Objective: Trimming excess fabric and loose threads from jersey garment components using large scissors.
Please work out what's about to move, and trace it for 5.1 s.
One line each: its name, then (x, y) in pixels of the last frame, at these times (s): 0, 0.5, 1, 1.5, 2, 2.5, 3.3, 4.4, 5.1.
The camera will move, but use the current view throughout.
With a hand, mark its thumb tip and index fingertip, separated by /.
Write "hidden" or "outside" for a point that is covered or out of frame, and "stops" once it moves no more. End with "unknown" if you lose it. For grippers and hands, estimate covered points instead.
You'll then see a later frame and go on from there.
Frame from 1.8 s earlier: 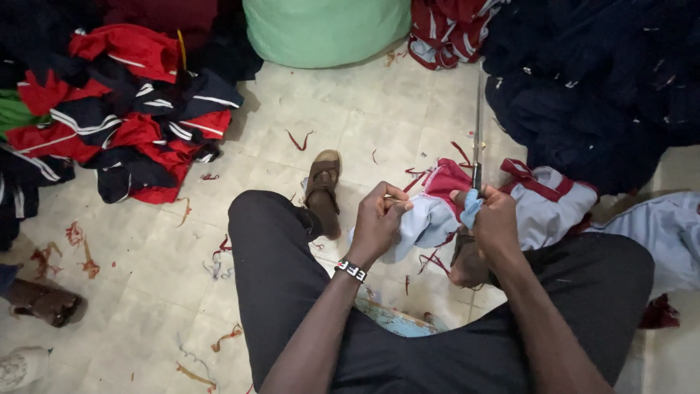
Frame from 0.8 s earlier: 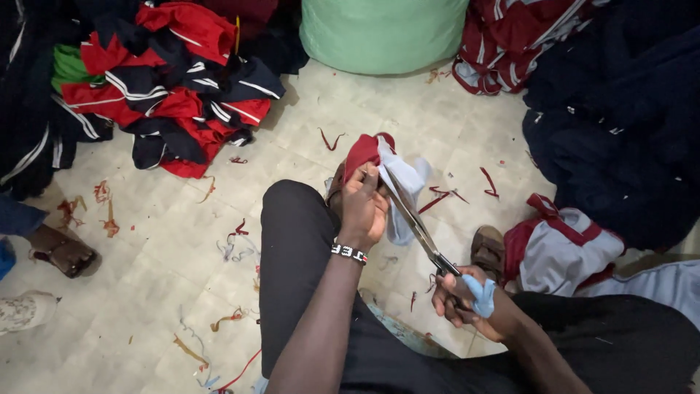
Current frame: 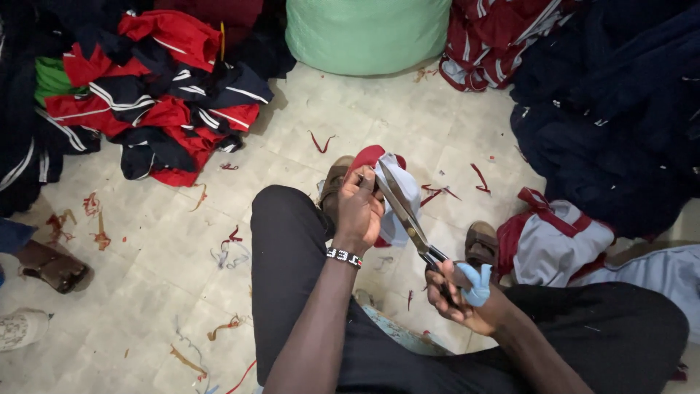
large metal scissors with blue-wrapped handle: (419, 235) (424, 230) (466, 197) (567, 185) (654, 186) (563, 172) (480, 178) (493, 177) (503, 174)
maroon and pale blue jersey piece: (388, 192) (401, 192) (417, 221) (393, 210) (388, 220) (386, 234) (442, 218) (424, 261) (450, 243)
left hand: (370, 172)/(372, 171) (368, 175)/(372, 175) (396, 193)/(398, 199) (358, 177)/(362, 183) (361, 167)/(364, 166) (377, 183)/(376, 197) (443, 239)/(434, 223) (430, 227)/(439, 218) (449, 242)/(453, 226)
right hand: (447, 258)/(445, 284) (442, 279)/(437, 271) (442, 227)/(446, 229) (513, 218)/(528, 223) (574, 215)/(595, 226) (541, 226)/(542, 214) (448, 223)/(465, 220) (465, 220)/(472, 219) (489, 207)/(492, 208)

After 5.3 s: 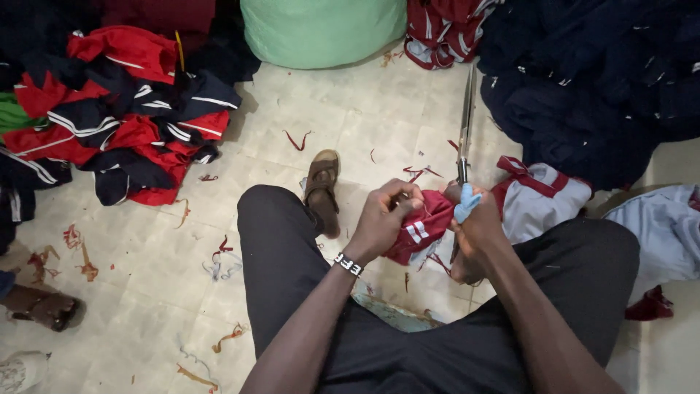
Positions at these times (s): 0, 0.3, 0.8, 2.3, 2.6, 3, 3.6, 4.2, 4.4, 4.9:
large metal scissors with blue-wrapped handle: (464, 147) (468, 146) (476, 143) (427, 162) (418, 169) (443, 152) (425, 189) (393, 226) (393, 228) (389, 232)
maroon and pale blue jersey piece: (421, 227) (420, 235) (428, 225) (401, 220) (393, 218) (414, 231) (373, 182) (358, 161) (366, 169) (349, 160)
left hand: (422, 203)/(422, 198) (407, 188)/(405, 181) (412, 206)/(411, 199) (396, 179)/(399, 185) (388, 173)/(391, 181) (421, 203)/(414, 207) (343, 156)/(348, 156) (325, 156)/(320, 159) (328, 159)/(324, 159) (323, 162)/(319, 158)
right hand: (448, 191)/(444, 189) (447, 186)/(458, 196) (457, 183)/(461, 191) (420, 210)/(420, 207) (413, 211)/(415, 211) (428, 200)/(435, 197) (412, 232)/(427, 229) (419, 264)/(423, 272) (423, 264)/(421, 272) (418, 269)/(418, 276)

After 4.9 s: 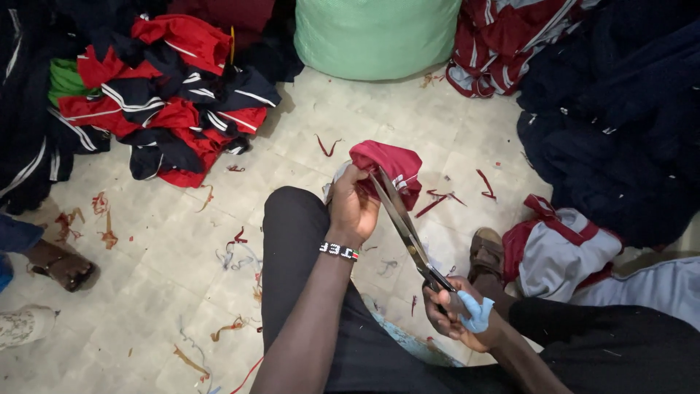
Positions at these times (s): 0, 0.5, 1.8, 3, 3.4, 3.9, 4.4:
large metal scissors with blue-wrapped handle: (416, 252) (421, 250) (416, 256) (436, 242) (473, 182) (520, 165) (570, 171)
maroon and pale blue jersey piece: (388, 175) (393, 179) (402, 181) (410, 190) (439, 235) (467, 240) (490, 218)
left hand: (362, 173)/(360, 168) (362, 177)/(354, 171) (364, 172)/(359, 171) (377, 176)/(385, 174) (433, 219)/(443, 210) (420, 207)/(422, 214) (404, 252)/(393, 221)
right hand: (441, 294)/(439, 302) (452, 289)/(446, 298) (442, 304)/(445, 308) (452, 300)/(452, 288) (449, 230)/(466, 228) (484, 209)/(497, 212) (534, 194)/(531, 197)

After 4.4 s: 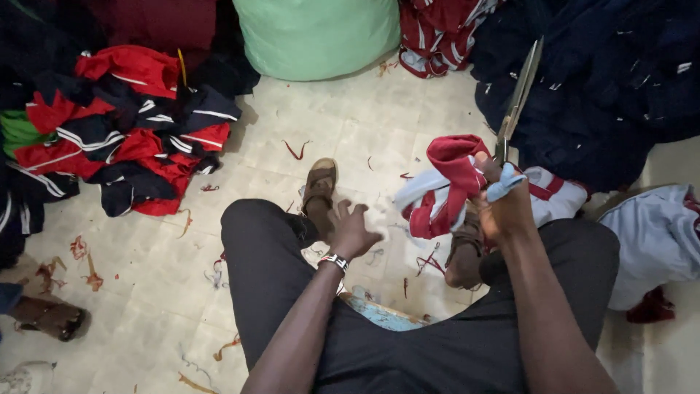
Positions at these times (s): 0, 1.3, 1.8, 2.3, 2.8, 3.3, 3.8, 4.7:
large metal scissors with blue-wrapped handle: (506, 129) (497, 142) (465, 150) (451, 159) (437, 158) (441, 161) (481, 120) (525, 105)
maroon and pale blue jersey piece: (443, 188) (464, 207) (440, 222) (408, 216) (368, 199) (408, 132) (424, 138) (421, 168)
left hand: (379, 237)/(365, 209) (444, 229)/(443, 196) (430, 204)/(422, 199) (395, 175)/(394, 184) (337, 143)/(341, 156) (357, 83)/(358, 99) (371, 97)/(376, 107) (331, 152)/(317, 153)
right hand: (479, 157)/(477, 161) (494, 169)/(505, 185) (449, 214)/(461, 199) (431, 208)/(446, 203) (421, 208)/(435, 201) (412, 191)/(425, 187) (432, 173)/(454, 165) (478, 147)/(494, 150)

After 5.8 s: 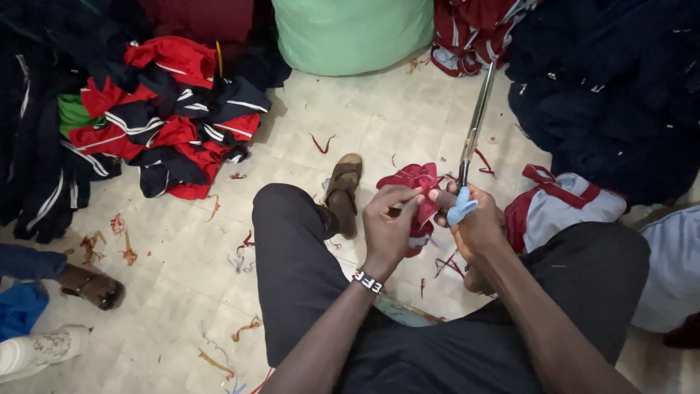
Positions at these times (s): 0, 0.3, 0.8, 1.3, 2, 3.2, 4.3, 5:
large metal scissors with blue-wrapped handle: (469, 148) (470, 151) (464, 152) (463, 158) (455, 172) (415, 230) stops
maroon and pale blue jersey piece: (416, 202) (423, 214) (421, 223) (400, 212) (410, 218) (376, 188) (375, 183) (372, 190)
left hand: (422, 198)/(421, 189) (405, 198)/(412, 201) (405, 206)/(409, 194) (407, 211)/(415, 212) (381, 186)/(385, 190) (347, 160)/(351, 158) (351, 161)/(353, 160) (355, 161)/(355, 161)
right hand: (429, 193)/(447, 189) (430, 194)/(446, 192) (440, 195)/(444, 194) (440, 201)/(446, 201) (427, 219)/(444, 214) (428, 277)/(437, 276) stops

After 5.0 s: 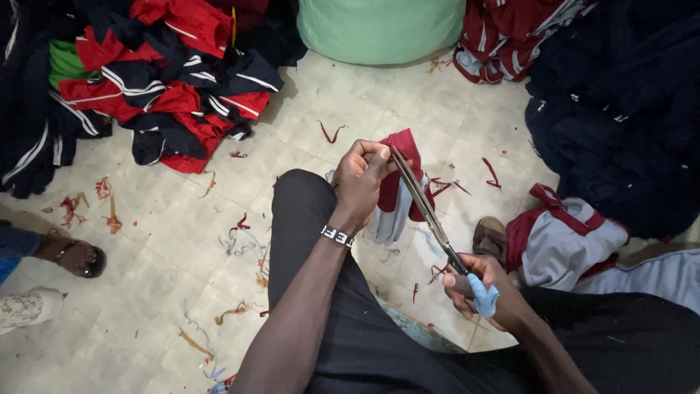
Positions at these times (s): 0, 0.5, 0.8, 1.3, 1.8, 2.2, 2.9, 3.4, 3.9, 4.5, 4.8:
large metal scissors with blue-wrapped handle: (437, 231) (430, 226) (441, 232) (480, 188) (546, 141) (572, 151) (484, 163) (499, 149) (512, 165) (484, 165) (461, 171)
maroon and pale blue jersey piece: (399, 184) (408, 183) (411, 183) (415, 166) (477, 227) (482, 210) (429, 221) (461, 220) (455, 226) (457, 232) (424, 228)
left hand: (385, 152)/(385, 152) (393, 158)/(392, 158) (374, 144)/(377, 145) (397, 153)/(397, 159) (397, 182)/(394, 204) (448, 226)/(455, 181) (427, 197)/(423, 192) (463, 224)/(467, 208) (438, 211)/(439, 205) (445, 212)/(444, 220) (428, 196)/(424, 207)
right hand: (443, 278)/(451, 284) (430, 272)/(438, 278) (448, 281)/(460, 282) (448, 242)/(471, 233) (505, 189)/(515, 193) (539, 181)/(544, 194) (457, 214)/(471, 208) (471, 203)/(481, 199) (484, 199)/(488, 204) (456, 209)/(467, 206) (440, 217)/(452, 213)

